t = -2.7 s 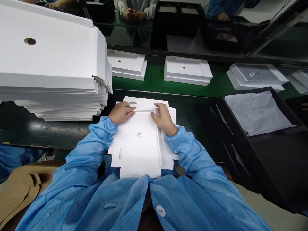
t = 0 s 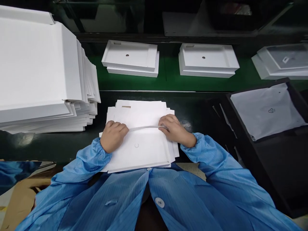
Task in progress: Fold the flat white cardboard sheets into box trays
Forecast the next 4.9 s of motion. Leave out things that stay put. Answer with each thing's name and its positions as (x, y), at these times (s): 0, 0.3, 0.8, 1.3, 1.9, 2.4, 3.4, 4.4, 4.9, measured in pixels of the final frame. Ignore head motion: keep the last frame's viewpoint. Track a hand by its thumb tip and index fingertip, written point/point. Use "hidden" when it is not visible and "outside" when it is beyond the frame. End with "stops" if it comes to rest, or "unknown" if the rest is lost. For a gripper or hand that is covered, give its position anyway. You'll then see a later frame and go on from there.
white cardboard tray sheet with round hole: (137, 146) (138, 147) (137, 148) (137, 148) (138, 148) (138, 149) (138, 150) (139, 150) (139, 153)
left hand: (124, 130)/(127, 132) (133, 144)/(132, 136) (137, 138)/(135, 134) (132, 132)/(132, 134) (138, 131)/(138, 122) (137, 132)/(140, 124) (137, 133)/(140, 124) (124, 135)/(124, 123) (122, 137)/(120, 127)
right hand: (161, 128)/(158, 127) (157, 142)/(155, 132) (152, 133)/(148, 132) (152, 130)/(147, 130) (148, 130)/(148, 123) (148, 130)/(147, 124) (158, 133)/(155, 122) (157, 137)/(155, 125) (125, 142)/(124, 126)

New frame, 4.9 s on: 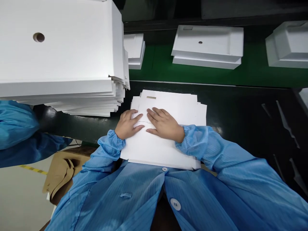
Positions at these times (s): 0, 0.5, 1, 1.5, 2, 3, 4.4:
left hand: (143, 125)/(142, 115) (141, 125)/(143, 118) (140, 123)/(141, 115) (138, 123)/(141, 115) (140, 124)/(141, 117) (140, 123)/(141, 117) (141, 118)/(138, 122)
right hand: (147, 130)/(146, 115) (148, 128)/(146, 117) (142, 124)/(144, 116) stops

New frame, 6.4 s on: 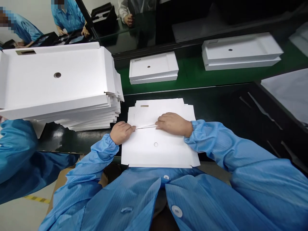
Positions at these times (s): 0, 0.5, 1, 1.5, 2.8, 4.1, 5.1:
white cardboard tray sheet with round hole: (156, 145) (156, 143) (158, 145) (158, 146) (156, 146) (163, 141) (161, 142)
left hand: (134, 129)/(135, 128) (135, 127)/(136, 125) (153, 127)/(154, 127) (155, 128)/(154, 129) (164, 126)/(162, 127) (136, 130)/(127, 116) (131, 132)/(126, 133)
right hand: (155, 128)/(156, 125) (158, 124)/(160, 124) (159, 127)/(159, 128) (160, 128)/(162, 129) (173, 126)/(173, 127) (193, 123)/(191, 126) (211, 111)/(199, 117)

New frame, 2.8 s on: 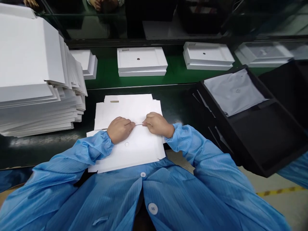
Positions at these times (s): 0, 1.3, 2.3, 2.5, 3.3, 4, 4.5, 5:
white cardboard tray sheet with round hole: (128, 145) (133, 140) (131, 141) (130, 140) (131, 140) (132, 137) (132, 132) (133, 128)
left hand: (134, 125)/(133, 125) (103, 131)/(92, 116) (97, 134)/(93, 136) (96, 134)/(93, 135) (99, 136)/(96, 137) (98, 134)/(96, 134) (95, 131)/(93, 130) (98, 126)/(96, 126)
right hand: (143, 124)/(143, 125) (158, 120)/(158, 123) (171, 109)/(163, 114) (165, 116)/(159, 115) (155, 122)/(162, 104) (159, 137)/(165, 142) (161, 138)/(164, 141) (164, 138)/(164, 138)

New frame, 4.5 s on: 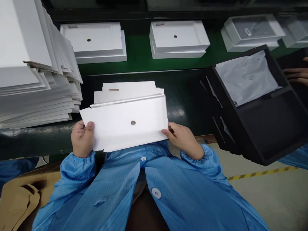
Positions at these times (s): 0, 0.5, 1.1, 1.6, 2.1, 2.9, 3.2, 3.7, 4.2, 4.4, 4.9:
white cardboard tray sheet with round hole: (132, 123) (135, 119) (137, 115) (136, 115) (139, 123) (132, 126) (134, 127) (135, 126) (136, 125) (137, 124) (137, 127)
left hand: (93, 122)/(91, 122) (96, 118)/(94, 118) (112, 96)/(108, 84) (120, 91)/(126, 78) (123, 98)/(122, 77) (115, 101)/(114, 98) (122, 109)/(124, 102) (129, 112)/(126, 105) (126, 104)/(127, 104) (124, 101)/(127, 100) (128, 104)/(128, 97)
right hand: (163, 129)/(166, 131) (166, 129)/(165, 128) (159, 138)/(165, 143) (155, 156)/(148, 151) (142, 94)/(140, 85) (143, 95)/(141, 94) (143, 107)/(146, 105) (138, 109)/(139, 103) (136, 102)/(138, 103) (136, 97)/(138, 99) (135, 103)/(136, 97)

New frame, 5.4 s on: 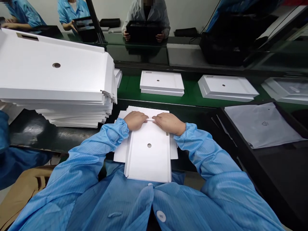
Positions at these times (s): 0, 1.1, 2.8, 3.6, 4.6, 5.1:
white cardboard tray sheet with round hole: (149, 146) (106, 63) (55, 75) stops
left hand: (146, 121)/(147, 120) outside/(18, 53) (108, 143)/(108, 137) (113, 146)/(113, 139) (114, 135)/(118, 134) (115, 128)/(112, 121)
right hand: (154, 122)/(153, 119) (182, 127)/(175, 124) (171, 120)/(170, 115) (173, 127)/(174, 120) unknown

